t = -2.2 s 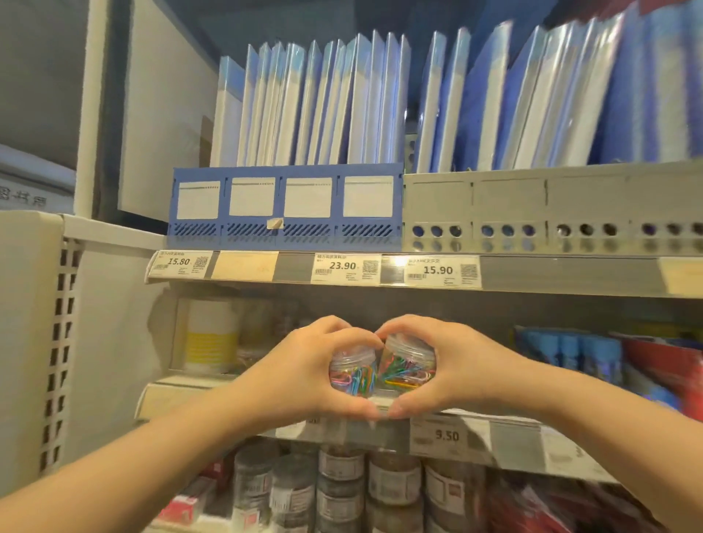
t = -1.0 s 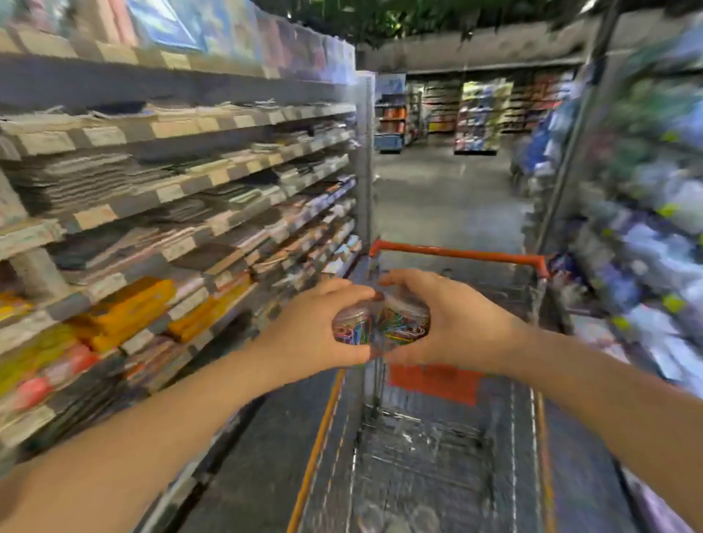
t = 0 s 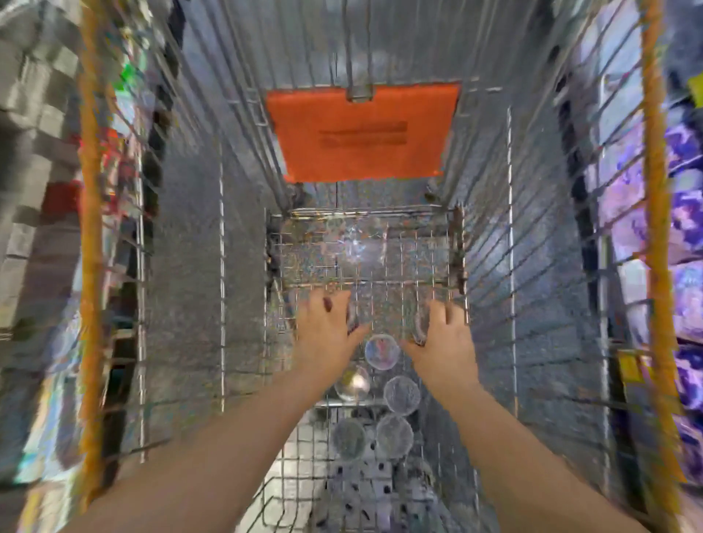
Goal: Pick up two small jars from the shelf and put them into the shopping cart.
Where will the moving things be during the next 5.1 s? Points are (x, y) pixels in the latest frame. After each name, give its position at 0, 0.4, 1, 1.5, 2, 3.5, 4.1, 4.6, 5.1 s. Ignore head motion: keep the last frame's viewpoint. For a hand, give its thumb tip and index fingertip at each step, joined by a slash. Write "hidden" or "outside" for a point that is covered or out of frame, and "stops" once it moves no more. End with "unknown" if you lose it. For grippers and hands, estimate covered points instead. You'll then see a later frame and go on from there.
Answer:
small jar of colored paper clips: (342, 313) (343, 337) (344, 343) stops
small jar of colored paper clips: (431, 319) (415, 337) (414, 355) stops
left hand: (369, 324)/(348, 296) (359, 351)/(351, 324) (368, 323)/(356, 291) unknown
right hand: (399, 336)/(428, 301) (397, 347)/(414, 319) (400, 329)/(416, 301) unknown

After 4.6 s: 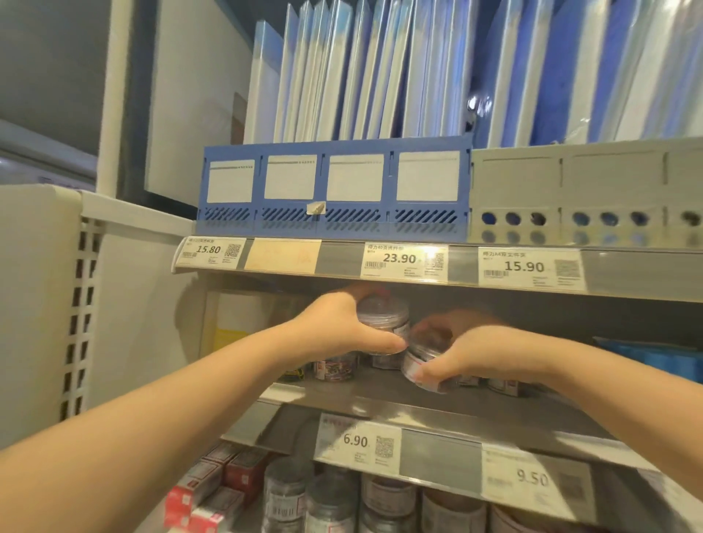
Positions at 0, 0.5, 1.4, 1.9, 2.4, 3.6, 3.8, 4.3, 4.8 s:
small jar of silver clips: (383, 325) (416, 505) hidden hidden hidden hidden hidden hidden hidden
small jar of silver clips: (428, 363) outside hidden hidden hidden hidden hidden hidden hidden
left hand: (404, 342)/(394, 295) outside/(467, 436) unknown
right hand: (408, 374)/(402, 344) outside/(473, 452) unknown

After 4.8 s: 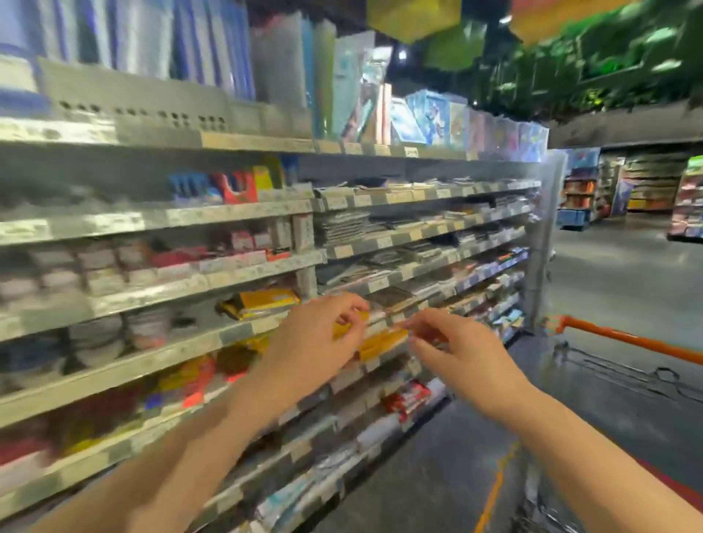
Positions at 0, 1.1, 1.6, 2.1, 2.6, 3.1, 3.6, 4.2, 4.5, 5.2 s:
small jar of colored paper clips: hidden hidden hidden outside (28, 194) (170, 270) (522, 368) (672, 497) (624, 530) outside
small jar of colored paper clips: hidden hidden outside outside (46, 185) (183, 262) (564, 378) outside outside outside
left hand: (362, 316)/(375, 306) outside outside outside (56, 211)/(39, 182) (191, 295)/(198, 258) (555, 428)/(536, 357) outside/(688, 506) outside/(634, 523) outside
right hand: (405, 337)/(399, 329) outside outside outside (34, 207)/(21, 176) (169, 291)/(173, 256) (531, 412)/(524, 349) (678, 527)/(682, 488) outside/(648, 530) outside

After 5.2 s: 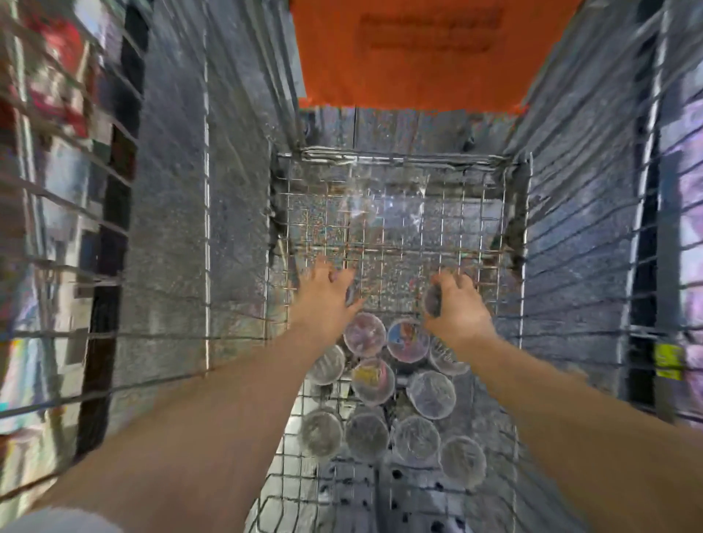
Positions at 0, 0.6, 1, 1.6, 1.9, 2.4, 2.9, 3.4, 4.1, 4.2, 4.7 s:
small jar of colored paper clips: (342, 290) (336, 302) (333, 310) stops
small jar of colored paper clips: (438, 299) (444, 313) stops
left hand: (363, 295)/(347, 273) (435, 286)/(411, 263) unknown
right hand: (426, 319)/(434, 288) (461, 308)/(465, 253) unknown

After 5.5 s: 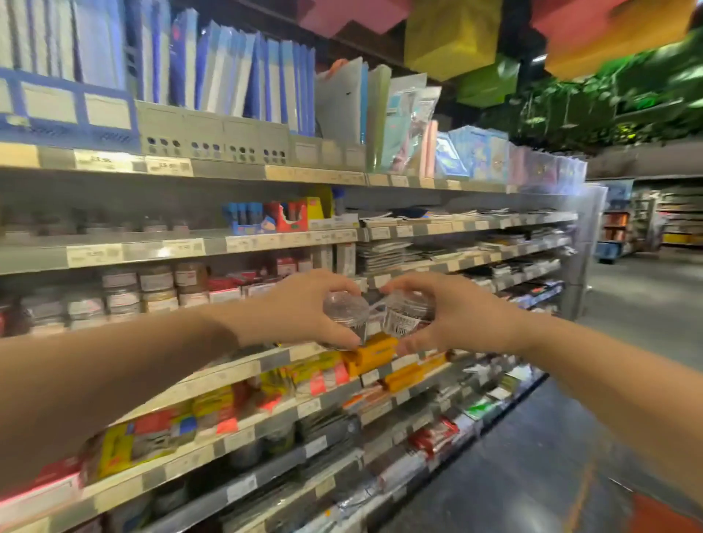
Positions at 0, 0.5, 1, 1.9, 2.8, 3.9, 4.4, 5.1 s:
small jar of silver clips: (346, 315) (702, 441) outside outside outside stops
small jar of silver pins: (408, 314) outside outside outside outside stops
left hand: (364, 336)/(367, 290) outside outside outside outside (327, 269)/(331, 269) (98, 230)/(101, 220) (147, 226)/(146, 201)
right hand: (390, 349)/(373, 285) outside outside outside outside (364, 276)/(360, 276) (189, 227)/(183, 224) (171, 223)/(162, 198)

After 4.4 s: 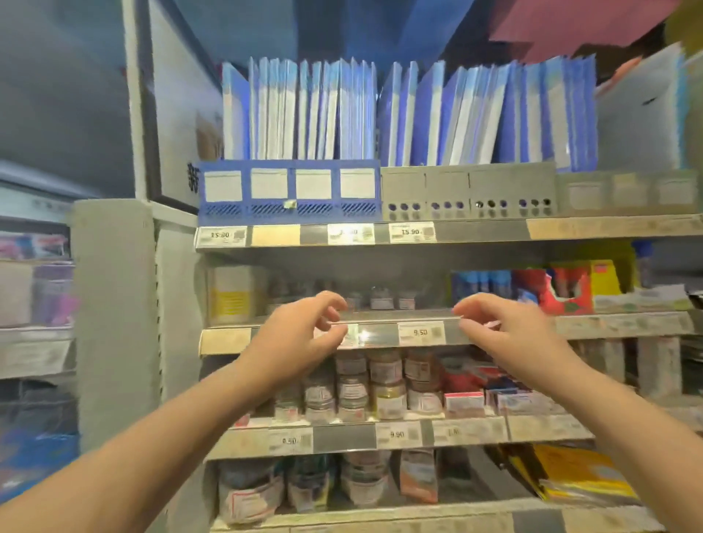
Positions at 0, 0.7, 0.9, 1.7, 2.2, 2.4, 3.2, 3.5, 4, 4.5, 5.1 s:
small jar of silver pins: (381, 300) (381, 300) (382, 299) (381, 305) (376, 284) (375, 280) (576, 480) hidden hidden hidden hidden
small jar of silver pins: (406, 301) (406, 301) (407, 296) (405, 299) (407, 288) (408, 286) outside hidden hidden hidden hidden
left hand: (349, 322)/(353, 308) (377, 301)/(376, 272) (392, 304)/(392, 286) (390, 314)/(393, 296) (389, 291)/(389, 275) (390, 285)/(387, 270) outside/(631, 445) unknown
right hand: (455, 319)/(447, 314) (400, 298)/(391, 269) (407, 302)/(401, 290) (408, 316)/(398, 301) (405, 305)/(395, 285) (405, 303)/(393, 279) outside/(606, 431) unknown

